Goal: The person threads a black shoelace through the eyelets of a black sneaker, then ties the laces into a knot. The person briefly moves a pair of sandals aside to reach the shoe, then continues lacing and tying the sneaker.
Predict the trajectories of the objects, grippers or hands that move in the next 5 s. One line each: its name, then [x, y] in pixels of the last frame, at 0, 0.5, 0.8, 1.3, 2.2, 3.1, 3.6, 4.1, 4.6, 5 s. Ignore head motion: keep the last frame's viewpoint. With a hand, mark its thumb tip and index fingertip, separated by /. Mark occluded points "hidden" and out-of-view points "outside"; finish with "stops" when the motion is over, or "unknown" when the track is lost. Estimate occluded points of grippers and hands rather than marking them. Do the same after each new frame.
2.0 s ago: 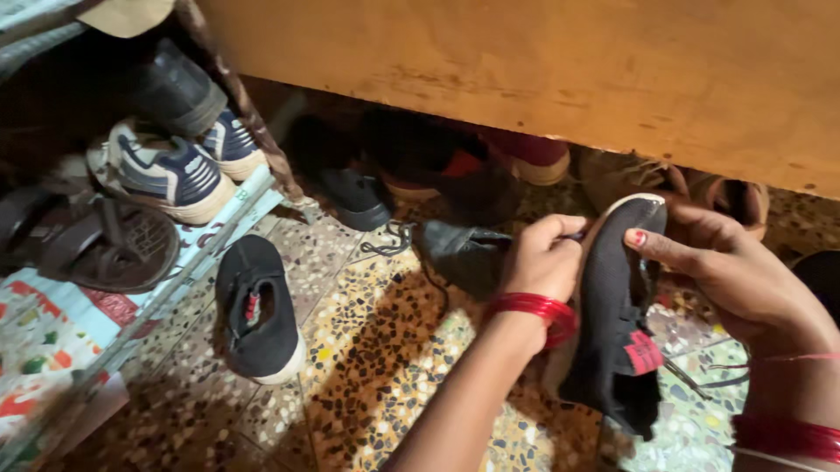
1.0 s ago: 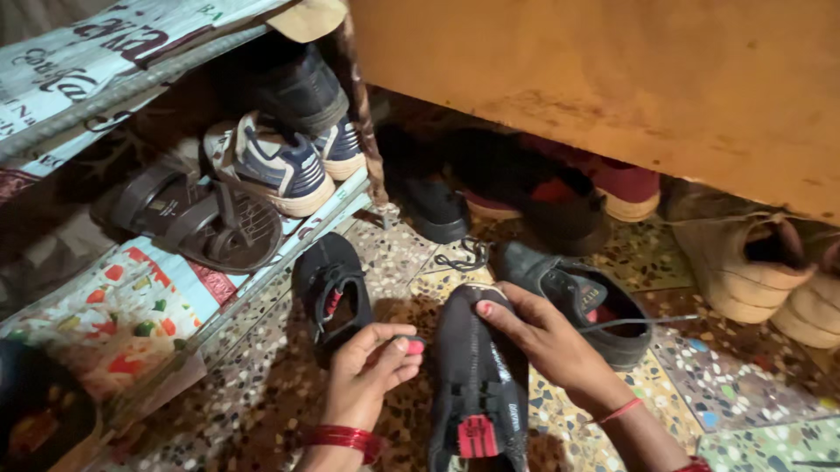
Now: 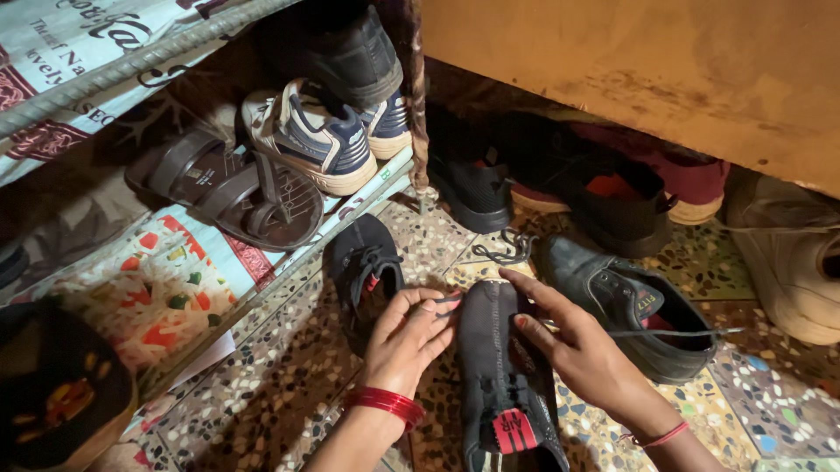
black sneaker with red tongue label: [507, 383] [494, 392] [494, 392] [494, 392] [530, 393] [527, 406] [477, 369] stops
black shoelace: [440, 305] [470, 317] [491, 325] [474, 275] [569, 307] [538, 309] [543, 289] [504, 315] [546, 270] [552, 293]
left hand: [426, 302]/[437, 298] [475, 313]/[482, 313] [484, 328]/[477, 334] [381, 255]/[385, 284] [469, 392]/[494, 350] [507, 398]/[498, 361] [463, 332]/[474, 308] [469, 305]/[470, 310] [454, 304]/[451, 319] [473, 318]/[466, 332]
right hand: [519, 321]/[502, 271] [497, 342]/[479, 292] [503, 337]/[493, 342] [590, 283]/[581, 289] [648, 246]/[640, 237] [623, 260]/[617, 255] [602, 267]/[583, 256] [554, 327]/[536, 322] [672, 244]/[666, 246] [693, 241]/[692, 246]

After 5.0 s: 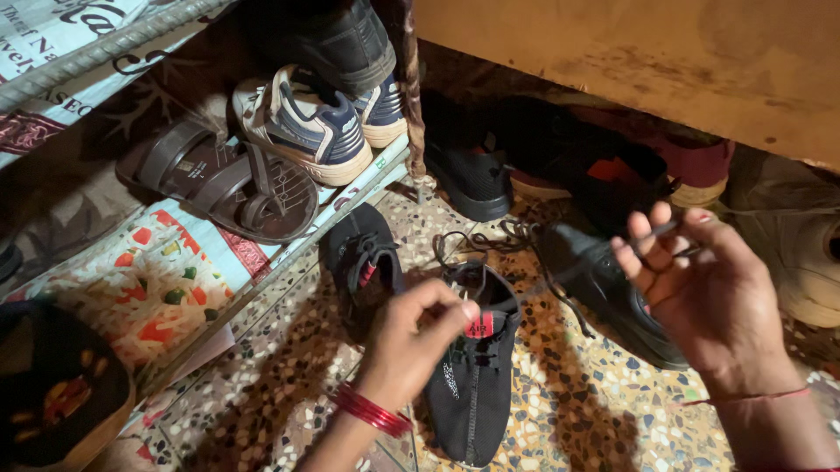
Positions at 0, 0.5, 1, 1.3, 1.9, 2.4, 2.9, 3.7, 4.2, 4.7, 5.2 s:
black shoelace: [551, 279] [510, 320] [531, 287] [519, 315] [514, 340] [516, 289] [481, 250] [562, 365] [555, 375] [534, 313] [533, 311]
left hand: [471, 307]/[464, 321] [497, 315]/[487, 326] [403, 255]/[398, 290] [473, 296]/[462, 315] [482, 342]/[491, 322] [433, 266]/[432, 274] [342, 224]/[369, 239] [490, 347]/[495, 339] [489, 334]/[490, 331] [470, 334]/[473, 325] [479, 341]/[479, 330]
right hand: [697, 223]/[696, 228] [529, 330]/[499, 322] [666, 227]/[647, 233] [565, 289]/[532, 259] [519, 341]/[502, 359] [596, 298]/[577, 317] [630, 257]/[612, 269] [542, 316]/[530, 320] [510, 355]/[506, 348] [509, 373]/[507, 375] [510, 372]/[513, 378]

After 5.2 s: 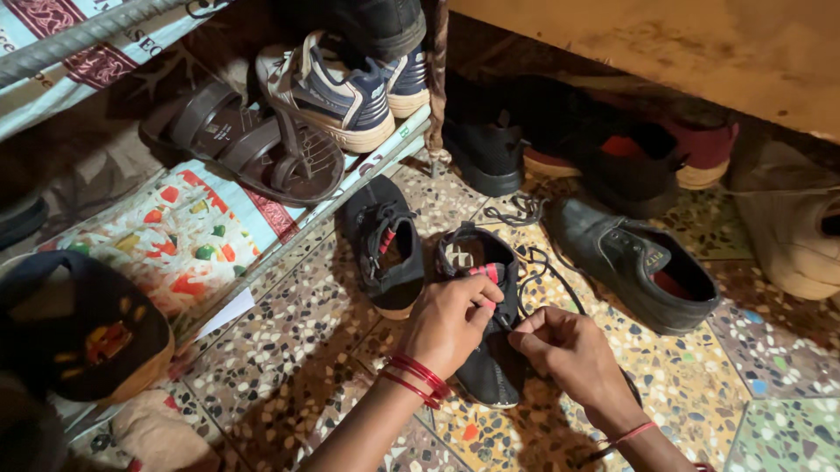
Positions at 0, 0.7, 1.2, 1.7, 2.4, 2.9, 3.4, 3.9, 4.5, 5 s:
black sneaker with red tongue label: [488, 321] [487, 324] [485, 324] [485, 324] [487, 323] [484, 325] [480, 323] [479, 323] [466, 317] [456, 314]
black shoelace: [542, 282] [541, 281] [541, 280] [541, 280] [542, 280] [540, 280] [536, 278] [532, 276] [484, 304] [452, 282]
left hand: [492, 307]/[492, 297] [497, 314]/[497, 303] [495, 313]/[495, 304] [493, 310]/[494, 303] [494, 311]/[493, 302] [488, 304]/[494, 302] [481, 301]/[482, 298] [481, 303]/[478, 300] [465, 276]/[456, 274] [363, 223]/[372, 220]
right hand: [518, 339]/[520, 344] [514, 331]/[518, 338] [511, 334]/[515, 337] [515, 324]/[516, 334] [507, 323]/[512, 327] [504, 320]/[507, 325] [501, 318]/[506, 317] [498, 321]/[503, 310] [484, 335]/[487, 301] [480, 337]/[487, 309]

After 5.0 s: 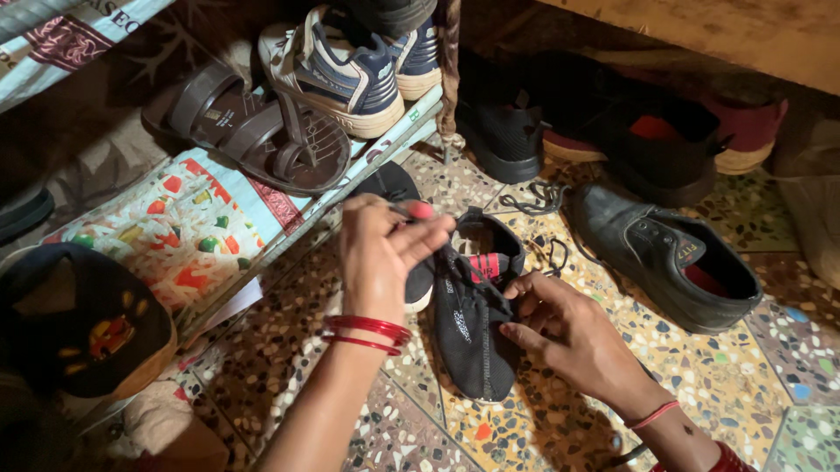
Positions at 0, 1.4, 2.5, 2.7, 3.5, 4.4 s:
black sneaker with red tongue label: [476, 307] [507, 310] [520, 307] stops
black shoelace: [472, 273] [523, 275] [547, 289] [529, 305] [521, 301] [540, 343]
left hand: [379, 212]/[388, 208] [502, 258]/[493, 260] [509, 340]/[502, 334] [514, 332]/[507, 326] [527, 285]/[505, 277] [513, 322]/[507, 317]
right hand: [502, 331]/[510, 302] [534, 307]/[539, 293] [576, 292]/[568, 271] [535, 321]/[523, 298] [510, 327]/[503, 285] [555, 312]/[545, 297]

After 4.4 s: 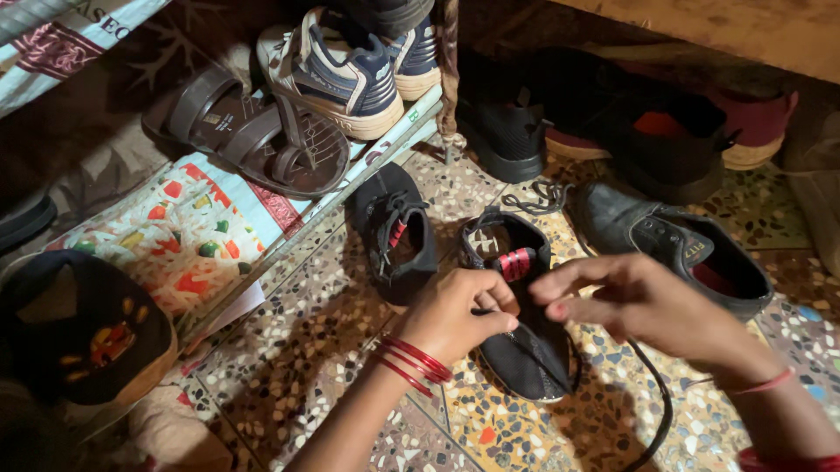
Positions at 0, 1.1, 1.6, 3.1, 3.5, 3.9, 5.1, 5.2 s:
black shoelace: [538, 344] [592, 367] [591, 386] [599, 400] stops
left hand: [511, 323]/[505, 317] [508, 307]/[507, 309] [496, 304]/[507, 296] [498, 295]/[496, 292] [498, 294]/[496, 293] [501, 308]/[496, 290] [504, 299]/[499, 299] [507, 298]/[501, 298]
right hand: [553, 312]/[543, 297] [529, 319]/[522, 310] [525, 323]/[528, 318] [520, 312]/[529, 314] [511, 313]/[519, 311] [516, 313]/[517, 310] [524, 320]/[524, 317] [524, 320]/[525, 315]

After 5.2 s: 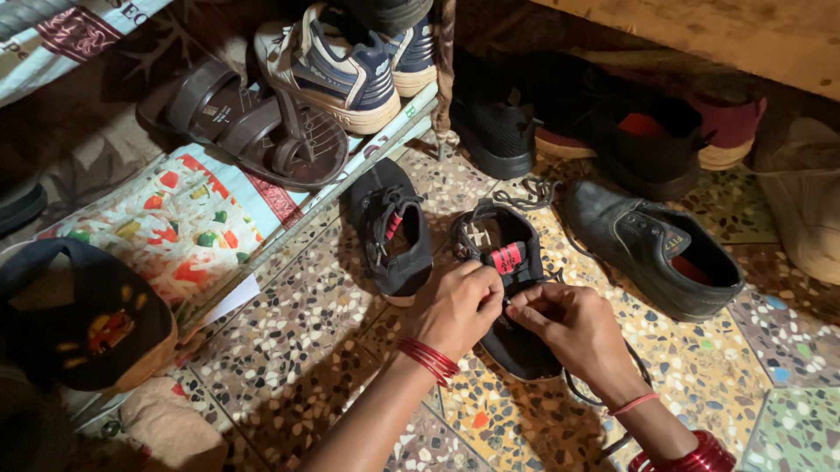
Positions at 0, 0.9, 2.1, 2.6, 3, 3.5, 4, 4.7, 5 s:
black shoelace: [584, 393] [579, 392] [621, 351] [620, 351] [622, 352] [491, 286] [450, 256] [526, 280] [528, 281]
left hand: [499, 292]/[494, 291] [496, 292]/[486, 288] [488, 278]/[489, 275] [490, 287]/[485, 282] [490, 289]/[492, 284] [472, 257]/[467, 260] [347, 186]/[357, 182] [492, 298]/[488, 281] [493, 292]/[492, 280]
right hand: [515, 313]/[516, 308] [516, 303]/[522, 306] [505, 298]/[509, 292] [506, 304]/[509, 291] [503, 304]/[510, 288] [495, 309]/[503, 292] [542, 275]/[533, 267] [540, 287]/[545, 273] [542, 286]/[546, 277]

